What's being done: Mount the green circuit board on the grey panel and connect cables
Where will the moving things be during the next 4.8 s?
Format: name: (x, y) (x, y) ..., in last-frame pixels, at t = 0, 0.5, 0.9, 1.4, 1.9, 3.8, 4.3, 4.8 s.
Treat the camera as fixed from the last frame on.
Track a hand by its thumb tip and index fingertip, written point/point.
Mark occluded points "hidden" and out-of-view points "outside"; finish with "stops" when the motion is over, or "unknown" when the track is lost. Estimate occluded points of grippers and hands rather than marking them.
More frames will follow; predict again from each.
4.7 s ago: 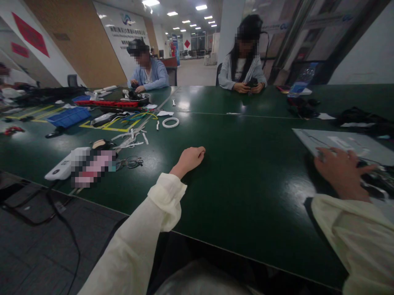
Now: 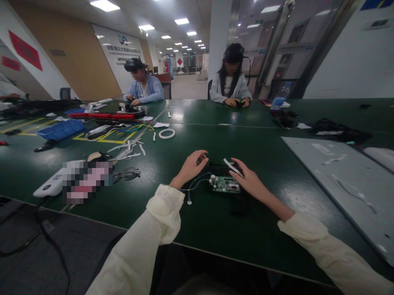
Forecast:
grey flat panel: (349, 181) (349, 181) (349, 181) (349, 181) (349, 181) hidden (340, 185) (325, 190)
green circuit board in black bracket with cables: (225, 182) (226, 183) (223, 181) (217, 180) (215, 177) (211, 175) stops
left hand: (207, 160)/(208, 154) (218, 177)/(220, 172) (214, 176)/(214, 170) (211, 170)/(214, 158) (211, 175)/(209, 150) (207, 170)/(209, 157) stops
right hand: (232, 172)/(231, 160) (233, 175)/(229, 167) (235, 174)/(232, 166) (234, 179)/(230, 171) (234, 180)/(228, 172) unknown

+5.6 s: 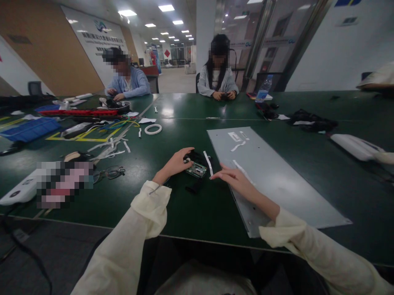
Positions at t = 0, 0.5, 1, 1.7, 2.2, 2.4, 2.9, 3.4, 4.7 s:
grey flat panel: (265, 174) (257, 174) (251, 175) (249, 176) (249, 176) (249, 176) (249, 176) (249, 176) (227, 167)
green circuit board in black bracket with cables: (196, 168) (193, 168) (186, 167) (183, 169) (185, 172) (186, 174) (200, 155) (237, 162) (218, 166)
left hand: (191, 163)/(195, 149) (189, 162)/(194, 148) (183, 160)/(187, 145) (177, 172)/(187, 156) (180, 169)/(188, 160) (181, 170)/(188, 162) (196, 150)/(195, 145) (234, 156)/(242, 148) (178, 154)/(172, 148)
right hand: (218, 174)/(211, 178) (217, 179)/(208, 183) (213, 187)/(204, 189) (207, 197)/(199, 194) (208, 198)/(199, 194) (208, 198)/(199, 194) (209, 200)/(201, 201) (209, 201)/(200, 200) (226, 211)/(211, 211)

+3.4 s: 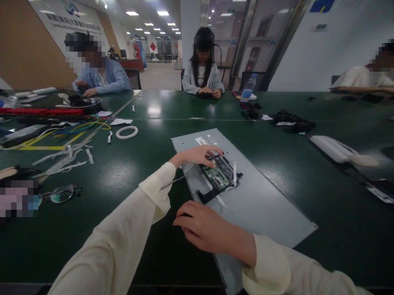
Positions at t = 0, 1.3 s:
grey flat panel: (233, 190) (208, 180)
green circuit board in black bracket with cables: (218, 176) (196, 181)
left hand: (216, 166)/(224, 157) (153, 164)/(146, 157)
right hand: (184, 231)/(173, 228) (204, 243)/(185, 245)

